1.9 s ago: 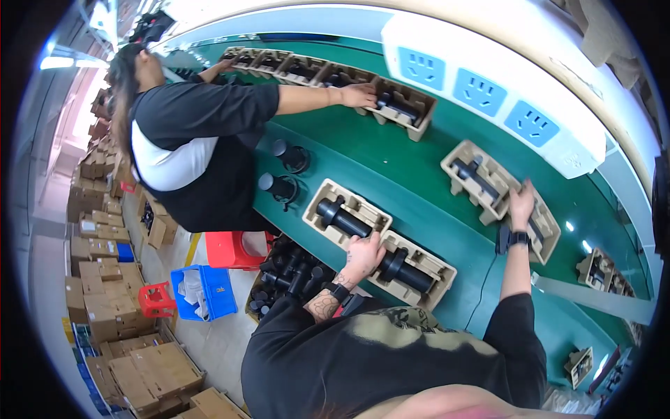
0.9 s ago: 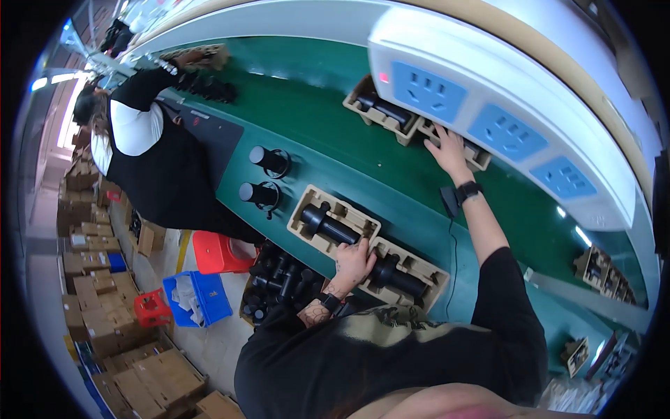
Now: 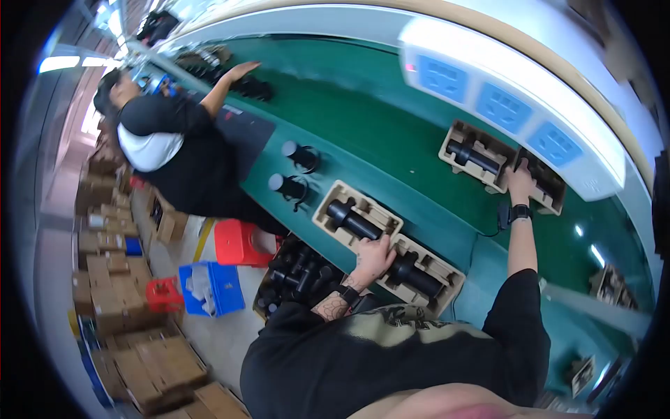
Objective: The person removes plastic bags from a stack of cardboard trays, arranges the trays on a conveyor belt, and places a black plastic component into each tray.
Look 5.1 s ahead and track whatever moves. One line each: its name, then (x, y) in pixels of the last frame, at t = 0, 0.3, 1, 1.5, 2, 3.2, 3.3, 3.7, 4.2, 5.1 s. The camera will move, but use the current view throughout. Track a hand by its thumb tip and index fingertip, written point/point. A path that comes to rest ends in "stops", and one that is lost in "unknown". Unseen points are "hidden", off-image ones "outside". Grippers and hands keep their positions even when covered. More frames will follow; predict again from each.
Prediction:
cardboard tray with black component: (476, 157) (530, 187) (550, 219) (547, 221) (561, 226) stops
cardboard tray with black component: (539, 183) (582, 220) (596, 250) (592, 258) (594, 249) stops
cardboard tray with black component: (356, 218) (349, 220) (347, 224) (341, 226) (444, 156) (450, 156) stops
cardboard tray with black component: (421, 277) (414, 270) (411, 270) (412, 256) (503, 196) (510, 196) stops
cardboard tray with black component: (581, 374) (581, 374) (581, 374) (581, 374) (581, 374) hidden hidden (551, 365) (422, 252) (378, 139)
left hand: (392, 249)/(385, 245) (389, 248)/(380, 245) (384, 247)/(374, 245) (383, 237)/(372, 235) (480, 175)/(471, 172) (467, 308)/(476, 297) (467, 318)/(471, 310) (471, 308)/(468, 299) (411, 261)/(413, 253) (358, 128)/(355, 124)
right hand: (504, 165)/(517, 155) (561, 203)/(565, 203) (580, 233)/(587, 224) (582, 230)/(590, 226) (489, 365)/(496, 359) (583, 344)/(589, 340) (570, 348)/(573, 344) (463, 321)/(466, 311) (445, 269)/(446, 260) (417, 282)/(437, 259)

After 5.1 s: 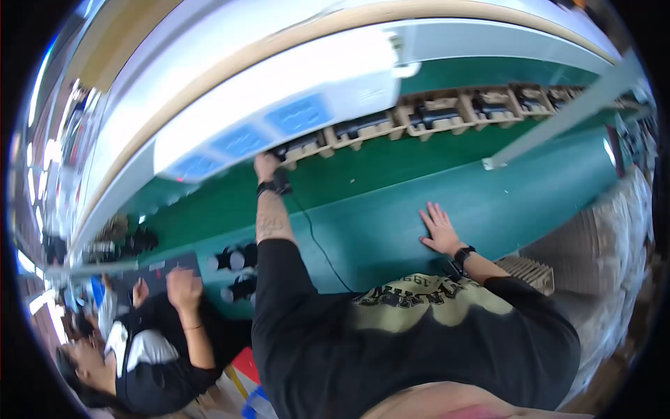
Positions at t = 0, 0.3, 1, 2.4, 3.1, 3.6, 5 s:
cardboard tray with black component: (298, 149) (309, 121) hidden hidden hidden hidden hidden
tall stack of cardboard trays: hidden hidden (477, 301) (466, 306) (469, 305) (465, 307) (485, 315)
left hand: (272, 153)/(267, 150) (314, 141)/(308, 131) (474, 263)/(475, 259) (450, 311)/(452, 305) (455, 307)/(450, 308) (454, 306)/(452, 306) (456, 333)/(469, 296)
right hand: (420, 239)/(422, 208) (415, 231)/(413, 203) (464, 340)/(458, 339) (476, 325)/(479, 325) (476, 326)/(479, 326) (470, 328)/(473, 329) (481, 357)/(487, 344)

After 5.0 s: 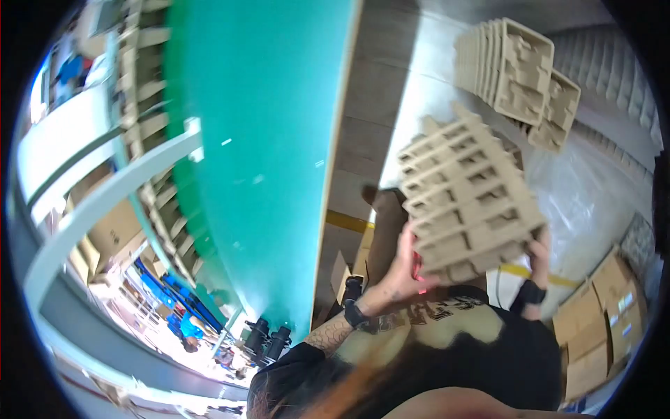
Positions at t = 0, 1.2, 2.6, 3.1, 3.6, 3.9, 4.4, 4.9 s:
tall stack of cardboard trays: (469, 199) (136, 226) (127, 276) stops
stack of cardboard trays: (501, 168) (501, 168) (436, 269) (214, 339) (201, 333) (190, 341) (199, 370) (199, 370)
molded cardboard tray: hidden hidden hidden (207, 388) (187, 373) (185, 380) (213, 401) (245, 348)
left hand: (437, 276)/(410, 213) (135, 296)/(149, 282) (265, 359)/(264, 345) (219, 359)/(211, 338) (197, 349)/(202, 346) (200, 365)/(208, 365) (225, 382)/(222, 379) (259, 347)/(253, 347)
right hand: (527, 242)/(529, 203) (444, 235)/(451, 235) (451, 363)/(447, 341) (229, 371)/(229, 354) (168, 341)/(163, 329) (164, 346)/(156, 331) (209, 387)/(192, 374) (204, 323)/(193, 321)

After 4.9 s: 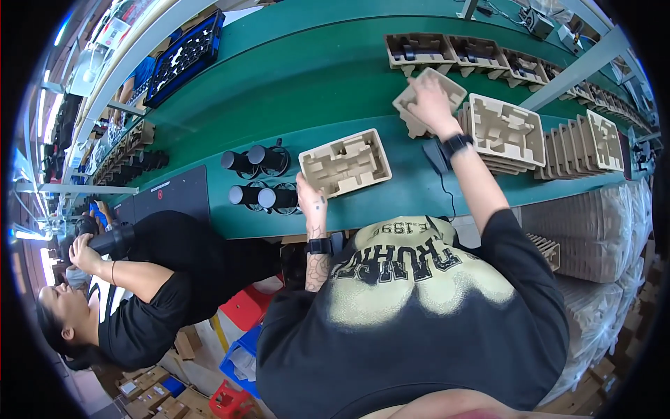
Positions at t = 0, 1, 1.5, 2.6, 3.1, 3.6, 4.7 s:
stack of cardboard trays: (500, 134) (500, 134) (493, 146) (532, 170) (555, 111) (501, 116) (521, 109)
molded cardboard tray: (344, 164) (316, 146) (324, 145) stops
molded cardboard tray: (429, 102) (397, 126) (404, 126) (414, 125) stops
left hand: (315, 182)/(302, 170) (336, 170)/(344, 159) (405, 152)/(406, 138) (458, 156)/(446, 181) (491, 99)/(478, 108) (452, 120)/(441, 119) (468, 104)/(456, 94)
right hand: (416, 104)/(416, 84) (379, 172)/(370, 158) (532, 151)/(530, 142) (547, 171)/(536, 138) (572, 124)/(573, 99) (522, 136)/(522, 125) (527, 130)/(529, 120)

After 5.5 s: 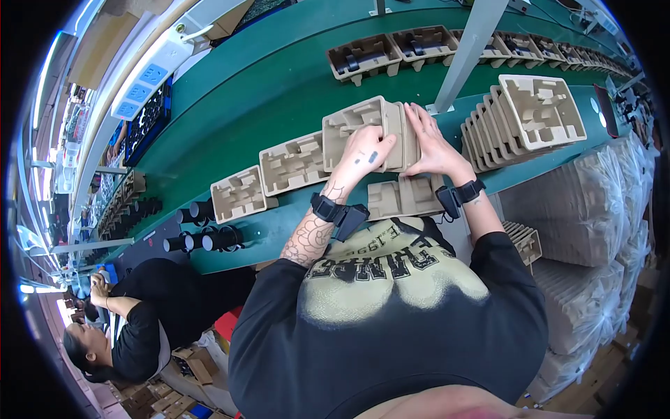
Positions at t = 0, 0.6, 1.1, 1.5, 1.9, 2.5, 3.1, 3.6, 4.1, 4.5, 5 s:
stack of cardboard trays: (375, 137) (359, 132) (346, 143) (369, 136) (369, 136) (374, 131) (390, 147) (390, 142) (398, 133) (403, 127) (403, 127)
molded cardboard tray: (404, 197) (404, 197) (404, 197) (404, 197) (404, 197) (404, 197) (404, 197) (404, 197) (404, 197) (418, 197) (423, 182)
molded cardboard tray: (356, 133) (352, 120) (341, 122) (281, 176) (274, 243) (263, 244) (263, 244) (263, 244) (263, 244) (263, 244) (258, 240)
molded cardboard tray: hidden hidden hidden hidden hidden (386, 120) (400, 149) (394, 138) (383, 141) (326, 219) (328, 215)
left hand: (396, 138)/(388, 148) (412, 135)/(400, 139) (407, 122)/(398, 123) (316, 192)/(304, 193) (308, 238)/(302, 243) (312, 181)/(313, 183) (356, 152)/(347, 151) (348, 148)/(339, 148) (331, 161)/(324, 150) (290, 236)/(286, 226) (306, 237)/(288, 223)
right hand: (409, 173)/(412, 105) (404, 173)/(422, 113) (398, 163)/(417, 107) (438, 138)/(440, 121) (413, 83)/(421, 80) (422, 115)/(423, 106) (443, 140)/(444, 127) (444, 138)/(445, 122) (444, 147)/(445, 124) (455, 218)/(449, 191) (472, 176)/(464, 161)

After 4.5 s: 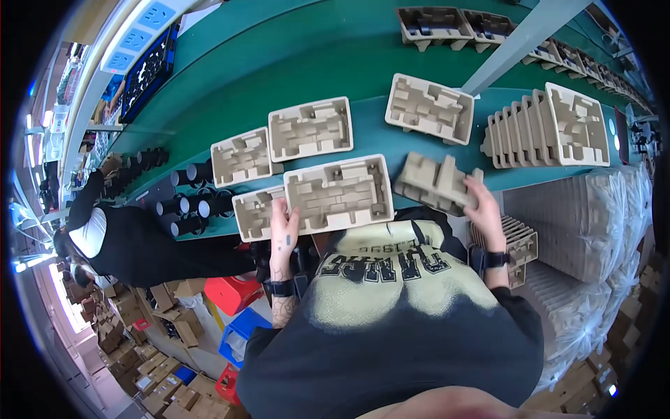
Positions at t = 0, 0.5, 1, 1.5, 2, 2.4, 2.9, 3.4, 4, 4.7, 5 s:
molded cardboard tray: (438, 183) (440, 166) (436, 169) (399, 186) stops
black cylindrical plastic component: (217, 205) (217, 205) (217, 205) (217, 205) (225, 213) (243, 146) (246, 158) (246, 158) (246, 158) (246, 158) hidden
black cylindrical plastic component: (192, 204) (192, 204) (192, 204) (192, 204) (202, 216) (194, 249) (239, 190) (302, 132) (306, 138) stops
black cylindrical plastic component: (200, 173) (200, 173) (200, 173) (200, 173) (200, 173) (200, 173) (200, 173) (197, 174) (237, 181) (418, 104) (369, 123)
black cylindrical plastic component: (180, 178) (180, 178) (180, 178) (180, 178) (180, 178) (180, 178) (180, 178) (180, 178) (180, 178) (177, 179) (221, 173)
left hand: (295, 208)/(291, 197) (311, 209)/(294, 194) (308, 215)/(287, 201) (215, 225)/(198, 223) (209, 216)/(191, 216) (185, 258)/(176, 262) (229, 201)/(244, 197) (202, 168)/(191, 163) (264, 194)/(282, 199) (181, 174)/(173, 174) (215, 199)/(217, 191)
right hand: (468, 208)/(467, 180) (489, 168)/(483, 151) (472, 177)/(481, 151) (384, 169)/(377, 147) (227, 215)/(210, 220) (249, 142)/(256, 138) (233, 222)/(224, 188) (329, 133)/(303, 115) (251, 209)/(245, 180) (443, 110)/(439, 94) (310, 166)/(303, 132)

